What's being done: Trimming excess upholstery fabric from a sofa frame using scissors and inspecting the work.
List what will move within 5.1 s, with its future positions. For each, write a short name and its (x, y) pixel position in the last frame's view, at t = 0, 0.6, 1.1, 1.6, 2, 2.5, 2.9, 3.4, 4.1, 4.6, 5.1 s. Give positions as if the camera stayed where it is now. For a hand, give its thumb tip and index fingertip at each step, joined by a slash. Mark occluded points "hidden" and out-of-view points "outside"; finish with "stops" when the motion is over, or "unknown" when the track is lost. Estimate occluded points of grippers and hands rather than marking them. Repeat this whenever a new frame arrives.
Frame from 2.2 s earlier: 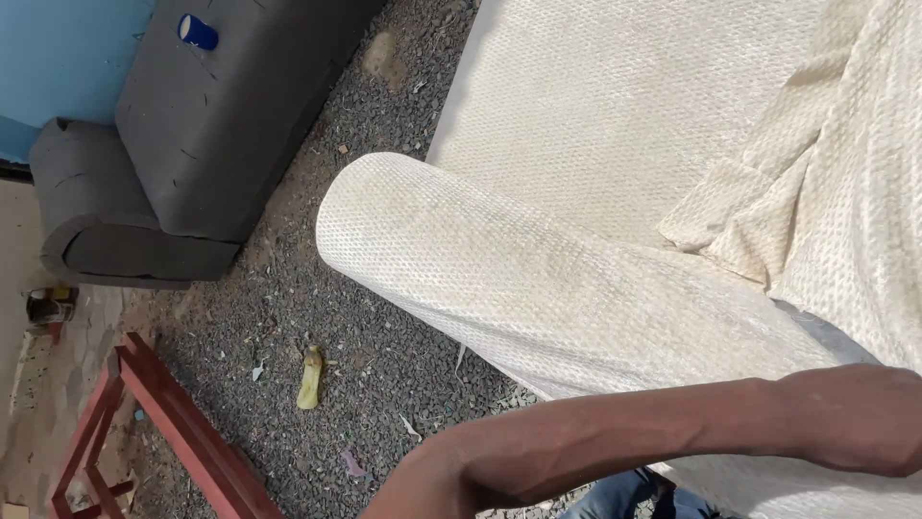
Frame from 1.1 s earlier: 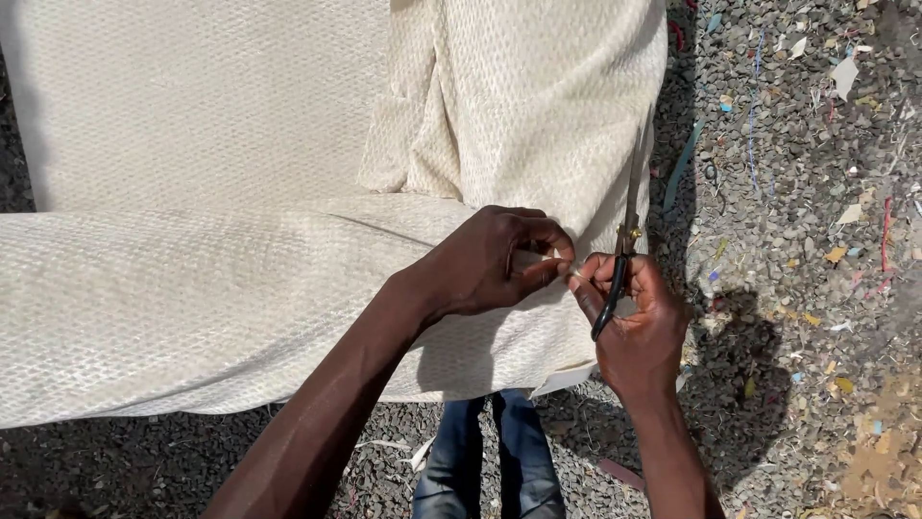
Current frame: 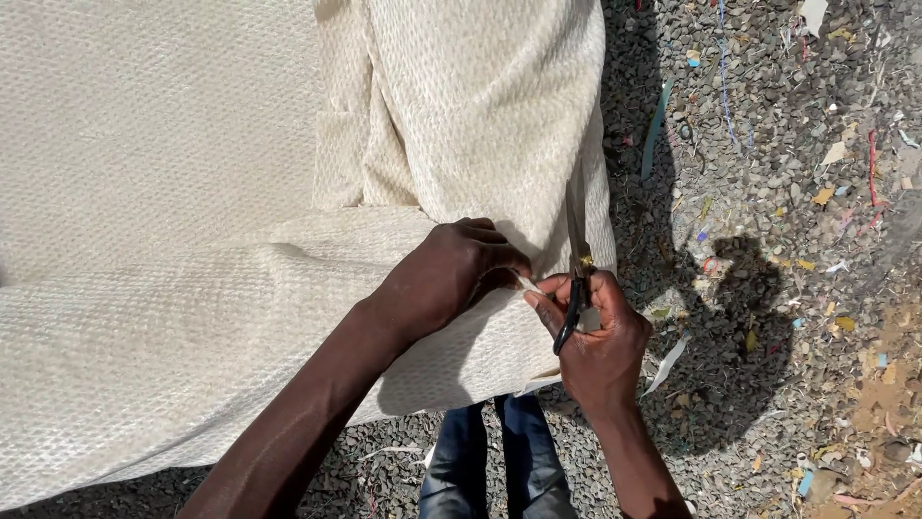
black-handled scissors: (581, 262) (580, 257) (580, 255) (602, 255) (592, 268) (592, 270) (595, 271) (611, 270) (591, 234) (581, 232) (577, 202)
cream upholstery fabric: (382, 245) (408, 222) (398, 223) (386, 234) (380, 240) (367, 241) (371, 234) (376, 228) (356, 223) (347, 225) (341, 228)
left hand: (516, 283)/(513, 280) (523, 280)/(539, 274) (512, 282)/(527, 260) (503, 269)/(526, 261) (511, 284)/(527, 275) (512, 300)/(513, 294) (509, 294)/(516, 280) (519, 298)/(518, 292) (503, 262)/(494, 255) (495, 259)/(490, 249) (479, 249)/(483, 245)
right hand: (527, 292)/(557, 300) (534, 299)/(549, 295) (533, 300)/(556, 301) (542, 300)/(569, 300) (535, 306)/(561, 307) (536, 317)/(561, 313) (534, 314)/(561, 309) (540, 319)/(572, 314) (516, 256)/(545, 270) (507, 261)/(543, 273) (496, 268)/(530, 266)

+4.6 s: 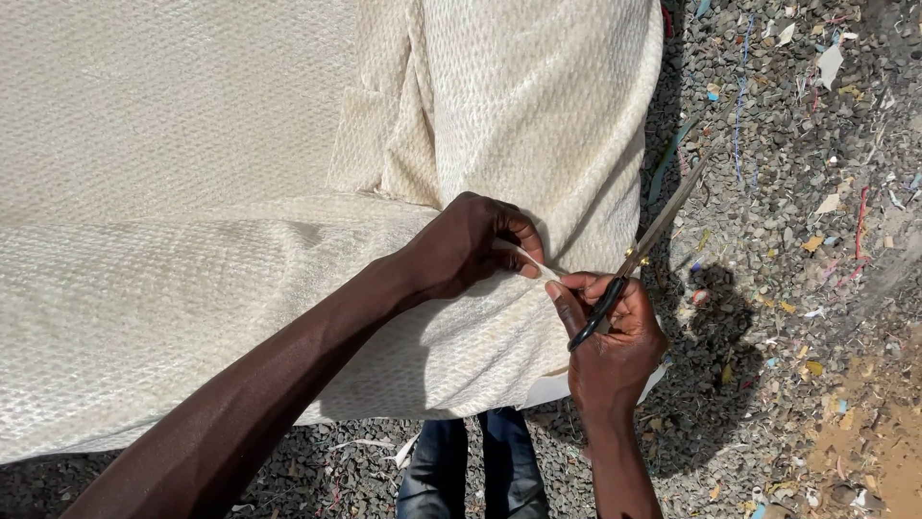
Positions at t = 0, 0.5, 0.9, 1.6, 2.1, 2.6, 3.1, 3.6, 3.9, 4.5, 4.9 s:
black-handled scissors: (631, 262) (633, 231) (621, 246) (629, 195) (607, 224) (622, 228) (626, 237) (629, 236) (633, 241) (630, 239) (644, 247)
cream upholstery fabric: (389, 226) (385, 229) (392, 231) (373, 225) (376, 221) (379, 214) (362, 208) (364, 209) stops
left hand: (538, 279)/(533, 268) (527, 268)/(530, 264) (524, 250)/(519, 248) (521, 256)/(524, 252) (519, 256)/(526, 252) (513, 264)/(517, 258) (501, 265)/(504, 258) (504, 266)/(507, 254) stops
right hand: (549, 283)/(585, 299) (539, 289)/(574, 291) (538, 257)/(566, 278) (558, 278)/(593, 266) (545, 284)/(572, 266) (544, 286)/(569, 278) (533, 284)/(561, 275) (535, 280)/(562, 276) (535, 275)/(562, 275) (535, 273)/(560, 273) (541, 272)/(568, 274)

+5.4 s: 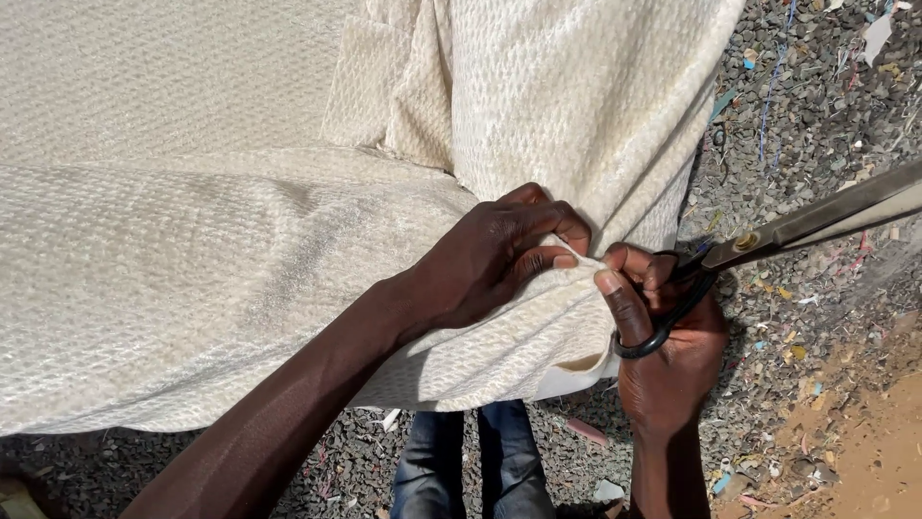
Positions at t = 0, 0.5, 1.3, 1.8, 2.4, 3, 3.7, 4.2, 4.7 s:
black-handled scissors: (746, 244) (772, 249) (753, 270) (756, 278) (768, 293) (758, 273) (744, 296) (669, 376) (636, 393)
cream upholstery fabric: (396, 206) (407, 199) (415, 202) (413, 201) (419, 205) (418, 214) (416, 214) (417, 217) (414, 233)
left hand: (571, 260)/(582, 249) (585, 291)/(601, 281) (586, 301)/(593, 285) (589, 297)/(596, 284) (587, 308)/(601, 292) (588, 327)/(618, 308) (581, 325)/(591, 312) (588, 318)/(592, 306) (585, 320)/(600, 309)
right hand: (610, 284)/(635, 295) (619, 308)/(671, 305) (608, 318)/(673, 311) (610, 322)/(662, 311) (615, 325)/(678, 314) (615, 318)/(670, 313) (600, 330)/(676, 310) (575, 434)/(662, 402) (564, 456)/(629, 452)

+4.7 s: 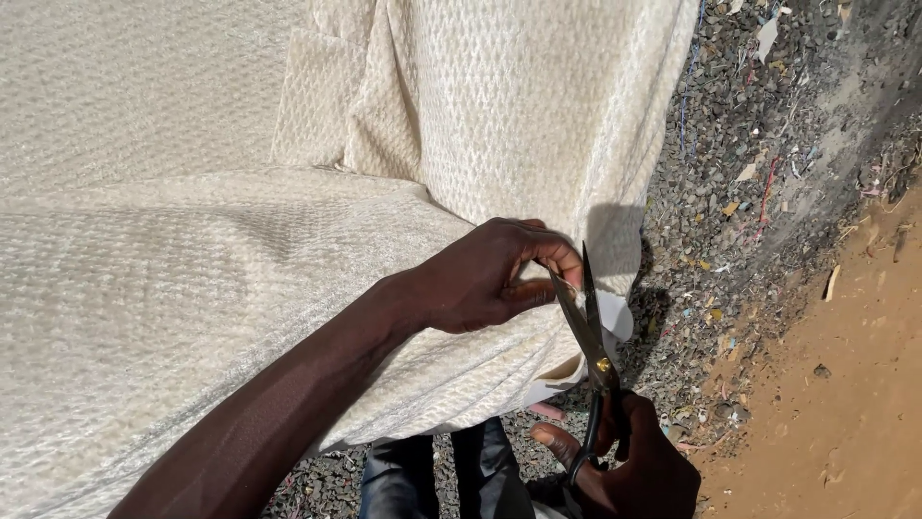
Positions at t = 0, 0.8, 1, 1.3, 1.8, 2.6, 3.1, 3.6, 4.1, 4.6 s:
black-handled scissors: (602, 368) (593, 356) (595, 358) (597, 359) (696, 353) (682, 313) (709, 280) (668, 257) (675, 268) (513, 315)
cream upholstery fabric: (382, 223) (372, 219) (371, 222) (371, 221) (371, 223) (452, 222) (490, 240) (488, 238) (492, 247) (392, 221)
left hand: (558, 300)/(571, 289) (563, 292)/(568, 285) (565, 292)/(566, 286) (568, 289)/(566, 284) (564, 298)/(565, 291) (598, 338)/(600, 304) (613, 375)/(613, 347) (633, 365)/(623, 341) (631, 384)/(604, 339) (512, 338)/(488, 322)
right hand: (540, 436)/(600, 424) (535, 418)/(588, 442) (540, 420)/(598, 447) (550, 421)/(593, 451) (658, 409)/(628, 416) (619, 354)/(646, 347) (640, 326)/(671, 324) (622, 320)/(642, 305) (649, 344)/(643, 315) (540, 351)/(524, 353)

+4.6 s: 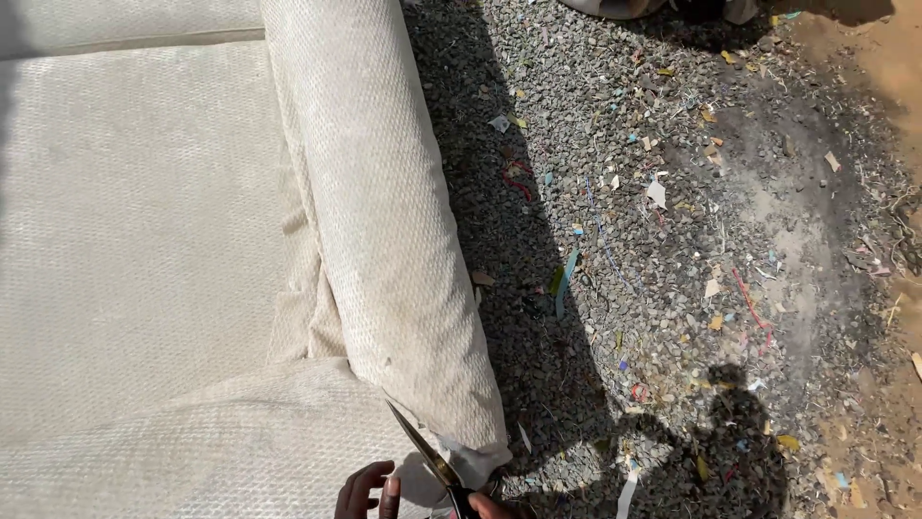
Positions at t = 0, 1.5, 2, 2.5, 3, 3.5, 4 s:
black-handled scissors: (444, 471) (409, 320) (415, 321) (414, 322) (427, 318) (431, 311) (433, 312)
left hand: (392, 480)/(385, 472) (277, 437)/(254, 417) (281, 443)/(263, 424) (279, 446)/(260, 426) (261, 427)/(247, 408) stops
right hand: (468, 502)/(459, 507) (389, 353)/(427, 333) (395, 355)/(435, 337) (393, 356)/(429, 335) (407, 347)/(443, 336) (412, 342)/(449, 331) (414, 343)/(451, 332)

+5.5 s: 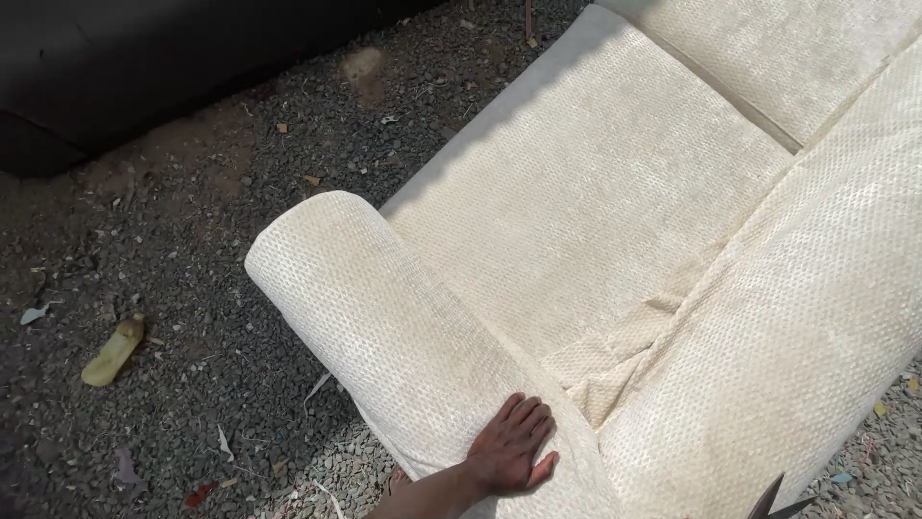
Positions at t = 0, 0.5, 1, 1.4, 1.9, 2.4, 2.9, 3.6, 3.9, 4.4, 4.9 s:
black-handled scissors: hidden (759, 468) (604, 346) stops
left hand: (556, 456)/(551, 422) (561, 459)/(554, 423) (566, 457)/(557, 420) (568, 458)/(561, 420) (568, 444)/(558, 401) outside outside outside/(582, 511) outside outside outside

